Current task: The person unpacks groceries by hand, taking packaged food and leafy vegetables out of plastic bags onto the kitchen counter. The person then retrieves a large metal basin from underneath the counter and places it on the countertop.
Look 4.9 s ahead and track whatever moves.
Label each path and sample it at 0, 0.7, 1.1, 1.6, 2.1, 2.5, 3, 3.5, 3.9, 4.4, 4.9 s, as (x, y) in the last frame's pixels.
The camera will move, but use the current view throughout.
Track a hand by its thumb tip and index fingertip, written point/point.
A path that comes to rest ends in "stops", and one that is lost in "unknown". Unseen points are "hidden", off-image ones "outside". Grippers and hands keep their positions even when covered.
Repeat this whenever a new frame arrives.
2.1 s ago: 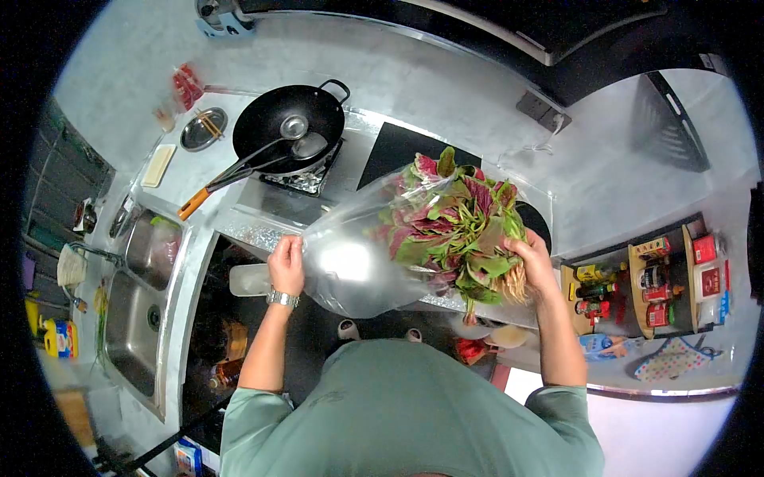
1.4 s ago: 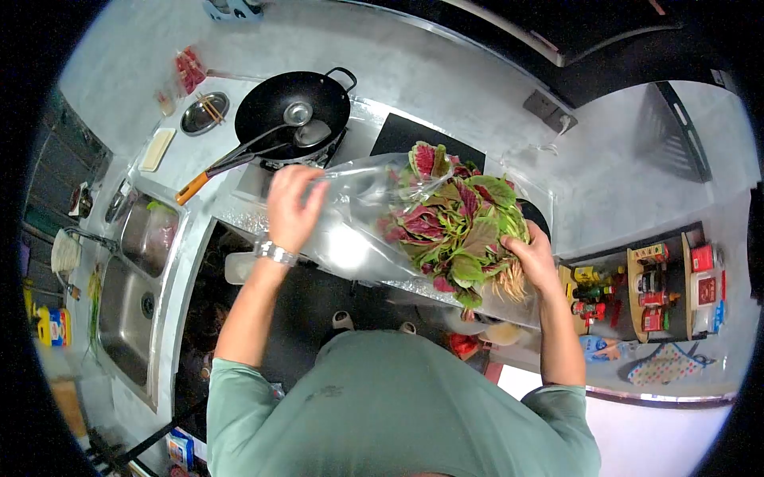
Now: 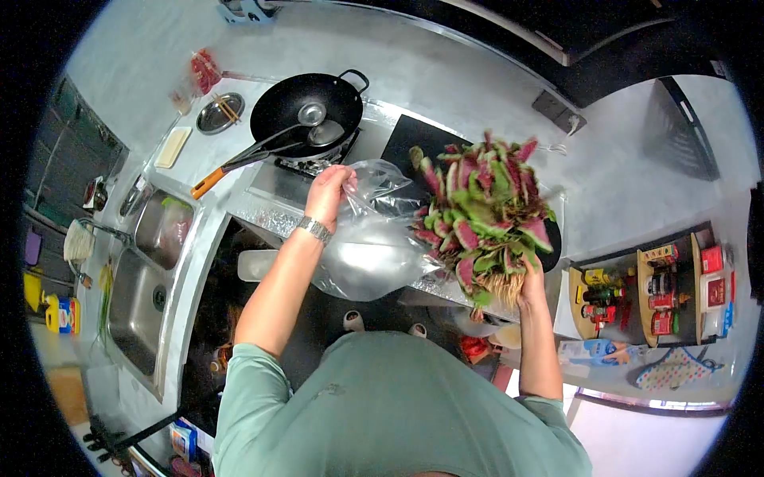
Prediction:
bunch of red-green amaranth leaves: (483, 218) (511, 183) (501, 167) (495, 149) (456, 156) (447, 166) (444, 166) (452, 179) stops
clear plastic bag: (370, 236) (361, 249) (339, 253) (347, 267) (296, 289) (297, 286) (308, 282) (315, 287) (336, 298) (375, 301) (381, 316)
left hand: (347, 169)/(353, 173) (296, 215)/(303, 223) (264, 242)/(271, 247) (274, 245)/(277, 247) (233, 271)/(238, 278) (241, 270)/(247, 278) (248, 266)/(253, 273) (255, 273)/(259, 280) (277, 288)/(283, 295) (306, 303)/(312, 311) (307, 317)/(312, 323)
right hand: (523, 249)/(513, 243) (539, 222)/(527, 212) (528, 203)/(509, 189) (516, 182)/(496, 167) (480, 174)/(469, 171) (473, 190)/(462, 190) (460, 191)/(457, 195) (470, 207)/(470, 208) (484, 215)/(473, 217) (498, 228)/(491, 228) (474, 230)/(477, 222)

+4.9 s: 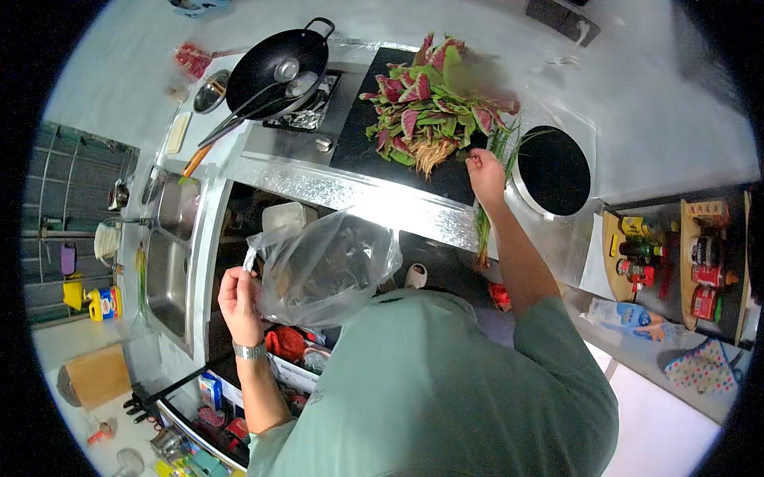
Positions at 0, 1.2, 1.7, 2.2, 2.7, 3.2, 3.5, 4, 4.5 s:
clear plastic bag: (325, 268) (246, 304) (229, 303) (214, 314) (226, 296) (224, 286) (213, 283) (233, 295) (240, 300)
left hand: (244, 273)/(250, 278) (209, 336)/(211, 331) (238, 323)/(234, 312) (235, 318)/(214, 301) (212, 298)/(220, 295) (227, 315)/(196, 291) (243, 324)/(208, 292) (228, 307)/(226, 299) (233, 308)/(241, 298)
right hand: (467, 163)/(472, 153) (292, 286)/(282, 283) (242, 320)/(245, 316) (212, 340)/(213, 336) (252, 293)/(242, 252) (241, 279)/(234, 262) (221, 291)/(218, 280) (223, 293)/(216, 258) (247, 293)/(239, 284)

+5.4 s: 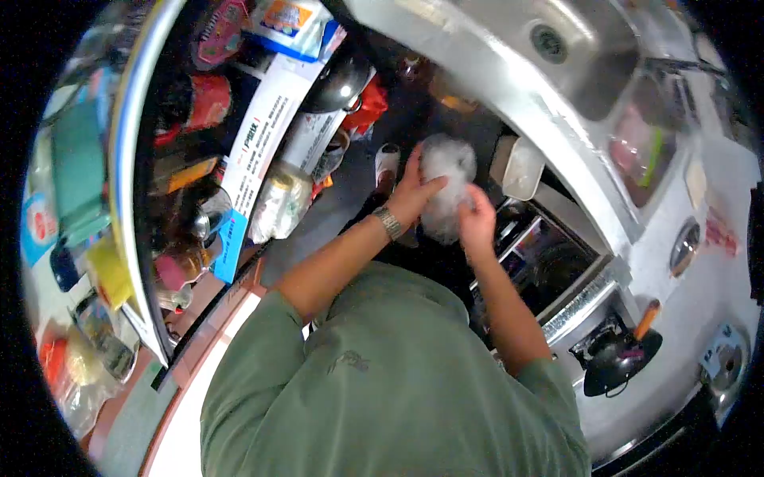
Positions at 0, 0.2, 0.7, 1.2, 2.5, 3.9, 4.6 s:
clear plastic bag: (446, 185) (444, 130) hidden hidden hidden hidden hidden
large steel basin: hidden hidden hidden hidden hidden (515, 193) (456, 191)
smaller steel basin: hidden hidden hidden hidden hidden (513, 189) (458, 182)
left hand: (446, 179)/(422, 145) (409, 177)/(396, 148) (382, 213)/(382, 197) (379, 216)/(380, 197) (394, 208)/(390, 197) (388, 190)/(389, 186) (403, 175)/(399, 169)
right hand: (455, 205)/(463, 183) (464, 143)/(466, 133) (420, 81)/(424, 75) (553, 215)/(557, 218) (542, 203)/(545, 208) (524, 214)/(532, 219) (473, 249)/(476, 247)

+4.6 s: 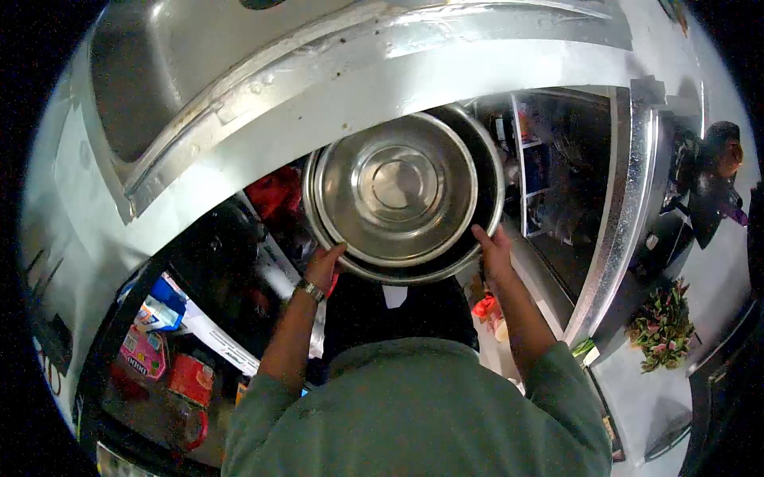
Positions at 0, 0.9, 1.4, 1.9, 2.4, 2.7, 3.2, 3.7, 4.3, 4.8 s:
large steel basin: (403, 197) (348, 219) (364, 202) (367, 203) (375, 231) (376, 251) (380, 244) (377, 202) (446, 252) (529, 335)
smaller steel basin: (395, 187) (444, 167) (481, 98) hidden hidden hidden hidden hidden hidden hidden
left hand: (346, 246)/(343, 236) (322, 254)/(310, 245) (326, 264)/(319, 256) (334, 260)/(329, 256) (331, 263)/(339, 264) (345, 270)/(351, 276) (347, 266)/(351, 268) (335, 263)/(337, 262) (355, 296)/(352, 272) (435, 376)/(431, 348)
right hand: (476, 230)/(479, 217) (483, 202)/(486, 196) (523, 82)/(545, 72) (503, 48)/(519, 33) (506, 43)/(521, 38) (495, 38)/(508, 36) (488, 41)/(500, 41) (469, 149)/(476, 146) (491, 310)/(486, 297) (524, 377)/(519, 363)

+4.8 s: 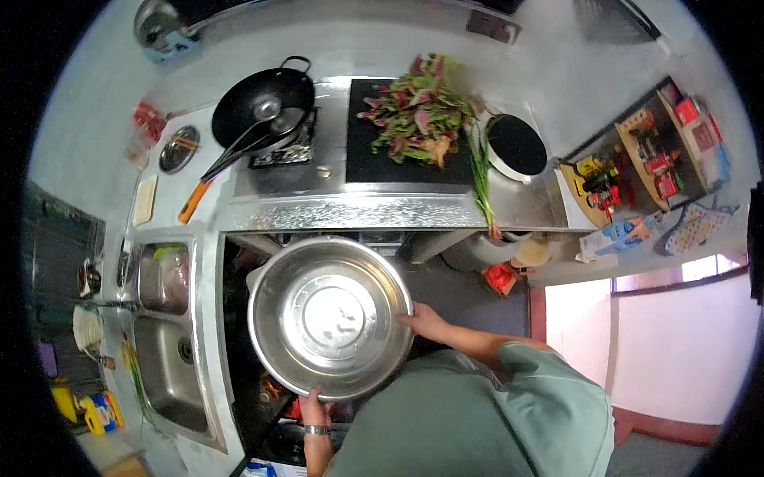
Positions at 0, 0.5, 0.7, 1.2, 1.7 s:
large steel basin: (331, 317) (469, 234) (520, 205) (550, 155) (529, 133)
left hand: (318, 388)/(311, 380) (436, 310)/(421, 304) (487, 275)/(460, 255) (434, 313)/(418, 303) (472, 287)/(460, 281)
right hand: (398, 317)/(398, 314) (529, 279)/(519, 269) (567, 254)/(558, 251) (582, 201)/(572, 203) (564, 168)/(554, 171)

